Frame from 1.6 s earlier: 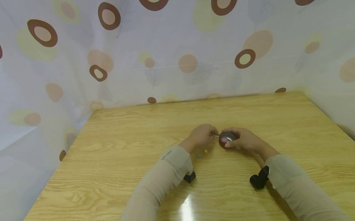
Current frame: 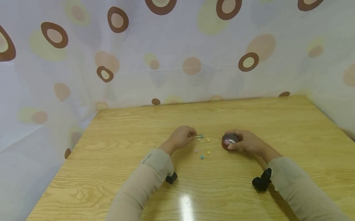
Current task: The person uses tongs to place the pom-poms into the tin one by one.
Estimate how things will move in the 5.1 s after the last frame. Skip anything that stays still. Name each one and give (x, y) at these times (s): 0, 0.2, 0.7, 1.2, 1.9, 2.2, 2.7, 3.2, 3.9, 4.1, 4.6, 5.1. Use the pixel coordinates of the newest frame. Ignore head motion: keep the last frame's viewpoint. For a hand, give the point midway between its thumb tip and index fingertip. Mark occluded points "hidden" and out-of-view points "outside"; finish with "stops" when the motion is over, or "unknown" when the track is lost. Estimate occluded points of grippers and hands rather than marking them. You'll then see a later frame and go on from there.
small metal tongs: (196, 136) (194, 137) (192, 139) (193, 139) (193, 138) (193, 138) (193, 138) (193, 138) (198, 136) (200, 135) (209, 135) (217, 136)
pale green pom-pom: (198, 139) (198, 139) (198, 139) (198, 139) (199, 138) (199, 138) (199, 138) (199, 138) (205, 136) (208, 135) (217, 135) (226, 135)

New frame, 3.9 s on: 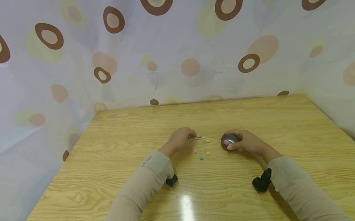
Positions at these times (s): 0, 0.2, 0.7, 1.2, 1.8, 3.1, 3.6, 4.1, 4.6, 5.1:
small metal tongs: (196, 138) (198, 137) (207, 137) (216, 138) (220, 137) (207, 136) (200, 137) (194, 138) stops
pale green pom-pom: (203, 138) (206, 137) (215, 137) (224, 138) (228, 138) hidden hidden hidden hidden hidden
left hand: (198, 138) (201, 137) (209, 138) (217, 137) (221, 137) (209, 136) (202, 138) (196, 137) stops

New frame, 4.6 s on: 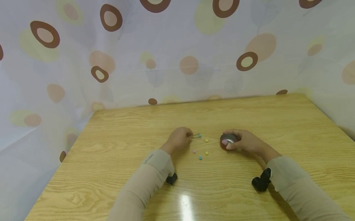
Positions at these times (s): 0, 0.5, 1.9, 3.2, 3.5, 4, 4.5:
small metal tongs: (193, 136) (193, 136) (193, 137) (206, 137) (210, 138) (215, 138) (219, 139)
blue pom-pom: (200, 136) (199, 136) (199, 136) (214, 137) (218, 137) (224, 138) (227, 139)
left hand: (195, 136) (196, 137) (195, 137) (208, 137) (212, 138) (217, 138) (220, 138)

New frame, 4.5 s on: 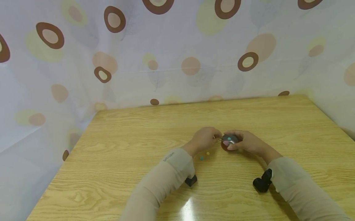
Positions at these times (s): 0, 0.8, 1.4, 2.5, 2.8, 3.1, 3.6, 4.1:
small metal tongs: (221, 139) (222, 138) (217, 138) (197, 142) (194, 144) (191, 147) (189, 149) (188, 149)
left hand: (222, 138) (222, 138) (218, 137) (199, 142) (196, 143) (193, 146) (192, 148) (191, 148)

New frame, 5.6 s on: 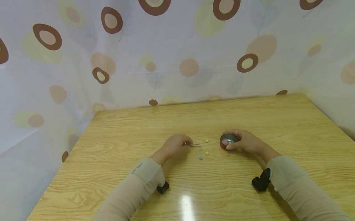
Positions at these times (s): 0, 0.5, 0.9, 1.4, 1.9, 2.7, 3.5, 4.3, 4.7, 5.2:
small metal tongs: (192, 145) (200, 140) (206, 138) (213, 137) (216, 137) (216, 137) (202, 140) (194, 150) (192, 154) (192, 157)
pink pom-pom: (200, 145) (209, 140) (214, 138) (221, 137) (225, 137) hidden hidden hidden hidden hidden
left hand: (194, 144) (203, 140) (209, 137) (214, 136) (218, 136) (218, 136) (204, 139) (195, 148) (195, 153) (194, 155)

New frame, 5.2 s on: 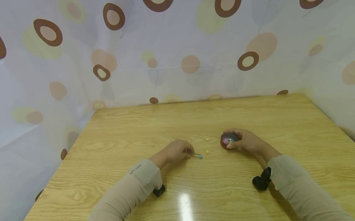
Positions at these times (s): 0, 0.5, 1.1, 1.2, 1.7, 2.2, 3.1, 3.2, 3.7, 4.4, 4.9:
small metal tongs: (193, 154) (193, 155) (194, 151) (194, 150) (199, 142) (210, 139) (218, 137) (218, 137) (217, 137) (209, 137) (202, 138)
blue pom-pom: (201, 157) (200, 157) (201, 154) (201, 152) (207, 143) (218, 140) (226, 138) (226, 138) (224, 139) stops
left hand: (195, 152) (195, 153) (195, 150) (195, 148) (201, 141) (211, 138) (219, 136) (219, 136) (218, 137) (210, 137) (204, 138)

